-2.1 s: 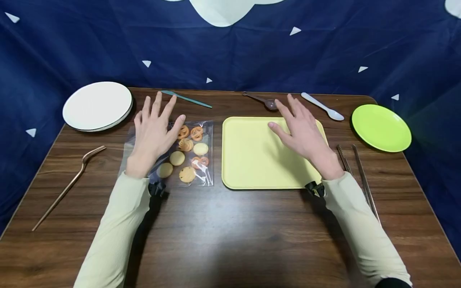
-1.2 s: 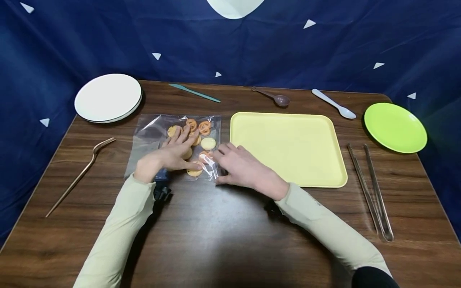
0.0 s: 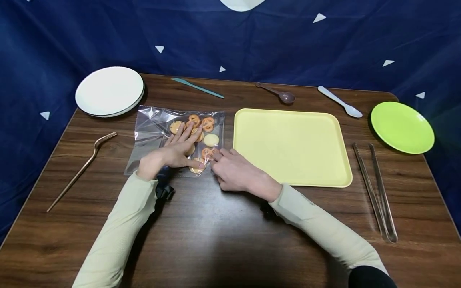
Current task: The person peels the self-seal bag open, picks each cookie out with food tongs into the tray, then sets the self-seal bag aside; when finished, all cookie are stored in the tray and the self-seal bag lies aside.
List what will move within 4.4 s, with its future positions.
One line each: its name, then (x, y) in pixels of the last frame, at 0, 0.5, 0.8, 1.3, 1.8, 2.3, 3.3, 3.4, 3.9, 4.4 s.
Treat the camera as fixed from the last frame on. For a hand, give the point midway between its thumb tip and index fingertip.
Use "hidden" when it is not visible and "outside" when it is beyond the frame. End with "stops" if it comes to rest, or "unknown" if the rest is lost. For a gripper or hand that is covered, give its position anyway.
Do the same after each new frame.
right hand: (210, 172) (215, 173) (222, 172) (210, 164) (221, 164) (223, 157) (225, 150) (229, 150) (218, 142) (216, 134)

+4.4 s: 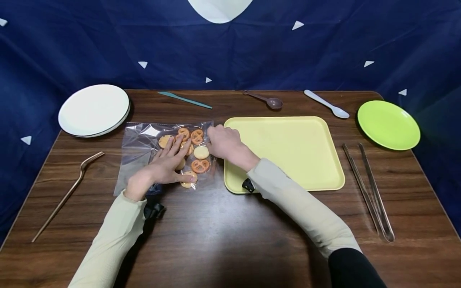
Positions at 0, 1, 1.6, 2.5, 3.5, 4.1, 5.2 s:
metal food tongs: (370, 193) (370, 193) (370, 193) (370, 193) (370, 193) (369, 193) (364, 174)
right hand: (205, 144) (209, 138) (211, 135) (215, 135) (337, 150) (367, 196) (362, 183)

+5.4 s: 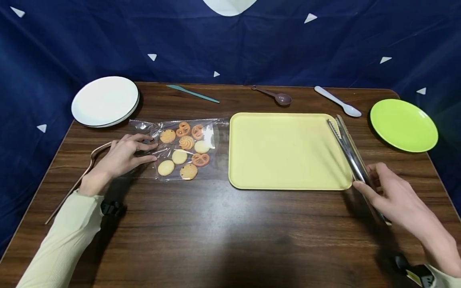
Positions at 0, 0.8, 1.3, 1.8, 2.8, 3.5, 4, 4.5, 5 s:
metal food tongs: (359, 166) (293, 155) (272, 154) (257, 150) (240, 147) (244, 147) (251, 147) (283, 138) (294, 143)
pale round cookie: (202, 146) (202, 146) (202, 146) (202, 146) (202, 146) (205, 145) (212, 142) (246, 129) (256, 131)
left hand: (149, 152) (145, 148) (145, 149) (144, 148) stops
right hand: (356, 179) (297, 164) (277, 158) (254, 153) (240, 152) (243, 151) (251, 148) (284, 141) (294, 147)

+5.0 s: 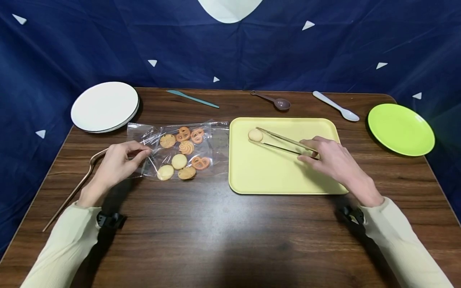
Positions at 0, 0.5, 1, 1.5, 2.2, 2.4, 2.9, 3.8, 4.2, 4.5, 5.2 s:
metal food tongs: (293, 146) (276, 150) (249, 159) (241, 159) (251, 156) (265, 150) (317, 151) (261, 150) (244, 147) (235, 142) (234, 144)
pretzel-shaped cookie: (200, 162) (200, 162) (200, 162) (200, 162) (208, 156) (225, 146) (277, 136) stops
right hand: (294, 151) (279, 154) (250, 161) (242, 160) (252, 158) (272, 152) (321, 156) (266, 153) (241, 149) (234, 145) (233, 148)

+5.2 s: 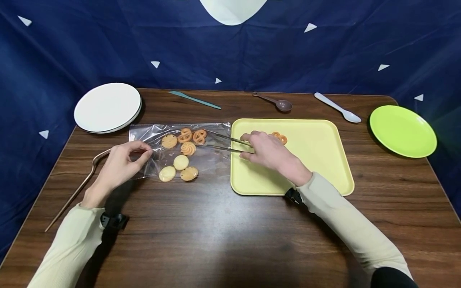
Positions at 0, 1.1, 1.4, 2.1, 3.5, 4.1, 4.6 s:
metal food tongs: (236, 145) (263, 148) (304, 151) (339, 158) (300, 155) (238, 152) (225, 151)
pretzel-shaped cookie: (200, 137) (223, 138) (265, 133) (303, 138) stops
right hand: (235, 149) (263, 152) (305, 156) (341, 165) (302, 161) (241, 157) (225, 155)

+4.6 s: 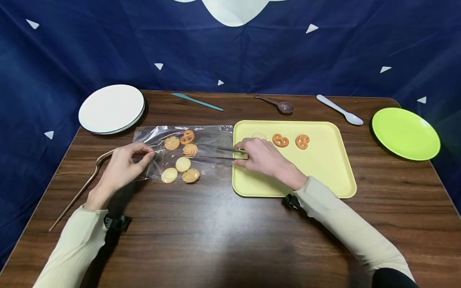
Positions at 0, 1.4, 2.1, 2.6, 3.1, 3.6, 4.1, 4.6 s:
metal food tongs: (227, 153) (297, 167) (242, 163) (230, 167) (229, 168) (239, 162) (287, 159) (325, 169)
golden swirl cookie: (190, 150) (257, 155) stops
round golden speckled cookie: (191, 175) (191, 175) (191, 175) (191, 175) (190, 174) (199, 165) (245, 152) (282, 157)
right hand: (227, 157) (298, 174) (247, 166) (232, 170) (231, 170) (242, 165) (291, 163) (331, 176)

